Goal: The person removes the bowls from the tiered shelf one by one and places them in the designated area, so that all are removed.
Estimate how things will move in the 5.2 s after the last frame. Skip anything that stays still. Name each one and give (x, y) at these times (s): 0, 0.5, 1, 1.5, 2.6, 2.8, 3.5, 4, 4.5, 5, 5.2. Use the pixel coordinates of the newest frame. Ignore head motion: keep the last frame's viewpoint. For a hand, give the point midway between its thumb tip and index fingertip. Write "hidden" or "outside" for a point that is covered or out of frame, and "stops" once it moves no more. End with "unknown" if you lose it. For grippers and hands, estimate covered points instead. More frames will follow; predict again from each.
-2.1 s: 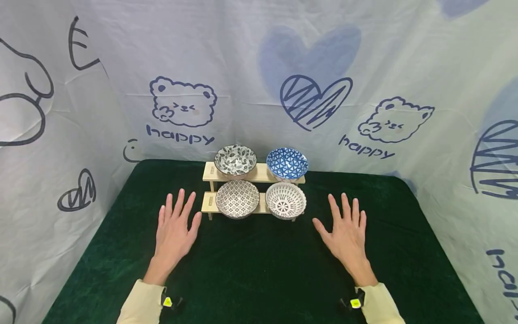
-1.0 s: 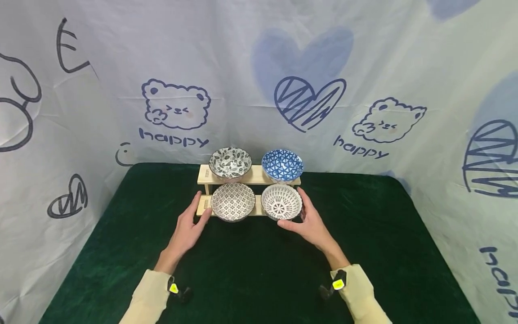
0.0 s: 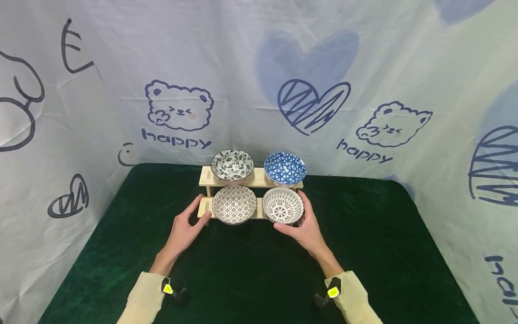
white bowl with radial pattern: (282, 205) (283, 205) (284, 205) (284, 206) (289, 206) (292, 206) (307, 209) (316, 206) (326, 199) (328, 192) (328, 190)
right hand: (285, 203) (284, 203) (284, 203) (284, 204) (291, 204) (293, 205) (307, 208) (316, 205) (326, 199) (327, 191) (326, 190)

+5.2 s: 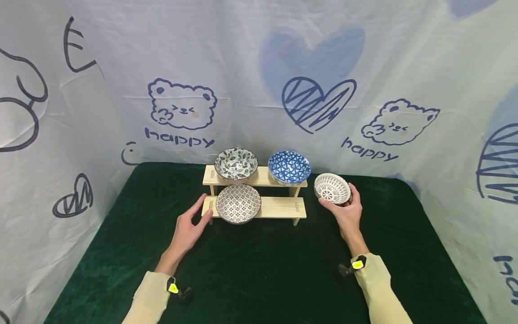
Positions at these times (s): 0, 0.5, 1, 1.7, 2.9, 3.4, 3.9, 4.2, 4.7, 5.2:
right hand: (330, 189) (327, 191) (329, 193) (333, 206) (276, 210) (261, 204) (253, 201) (248, 200) (245, 201) (243, 201)

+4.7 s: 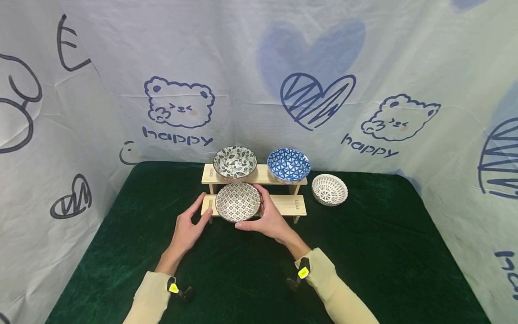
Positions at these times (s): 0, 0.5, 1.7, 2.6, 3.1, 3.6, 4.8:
brown lattice-patterned bowl: (238, 202) (238, 202) (240, 202) (250, 206) (263, 205) (276, 206) (310, 205)
right hand: (244, 200) (243, 199) (245, 200) (255, 204) (266, 204) (278, 204) (311, 204)

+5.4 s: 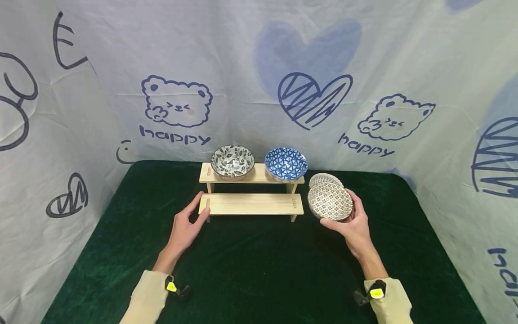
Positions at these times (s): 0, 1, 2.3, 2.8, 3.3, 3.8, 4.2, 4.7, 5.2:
brown lattice-patterned bowl: (330, 202) (360, 195) (367, 190) stops
right hand: (328, 201) (355, 197) (362, 191) (364, 191) (369, 196) (377, 191) (370, 185) (343, 188) (327, 190)

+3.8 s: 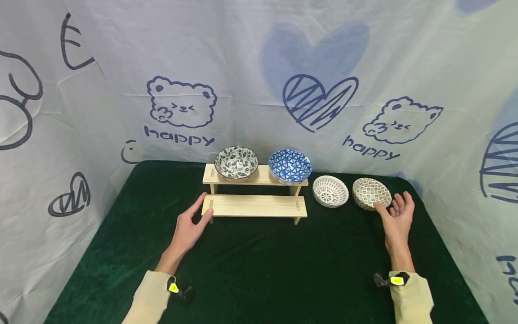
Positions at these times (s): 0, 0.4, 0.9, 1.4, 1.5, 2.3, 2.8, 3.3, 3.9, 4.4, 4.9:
right hand: (382, 194) (375, 188) (348, 190) (331, 193) (328, 192) (306, 179) (302, 173) (296, 167) (292, 165) stops

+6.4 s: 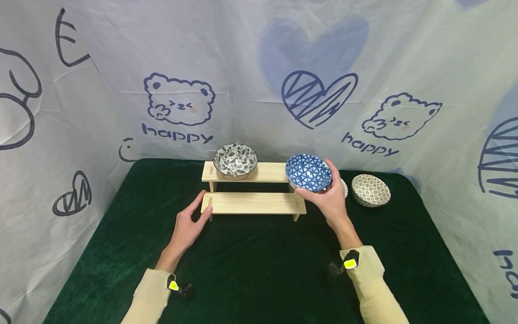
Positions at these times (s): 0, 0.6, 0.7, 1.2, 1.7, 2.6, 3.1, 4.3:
blue patterned bowl: (308, 173) (319, 184) (322, 186) (330, 199) (335, 212) (338, 224) stops
right hand: (309, 173) (319, 183) (321, 186) (329, 199) (333, 212) (336, 222) (337, 223) (343, 218)

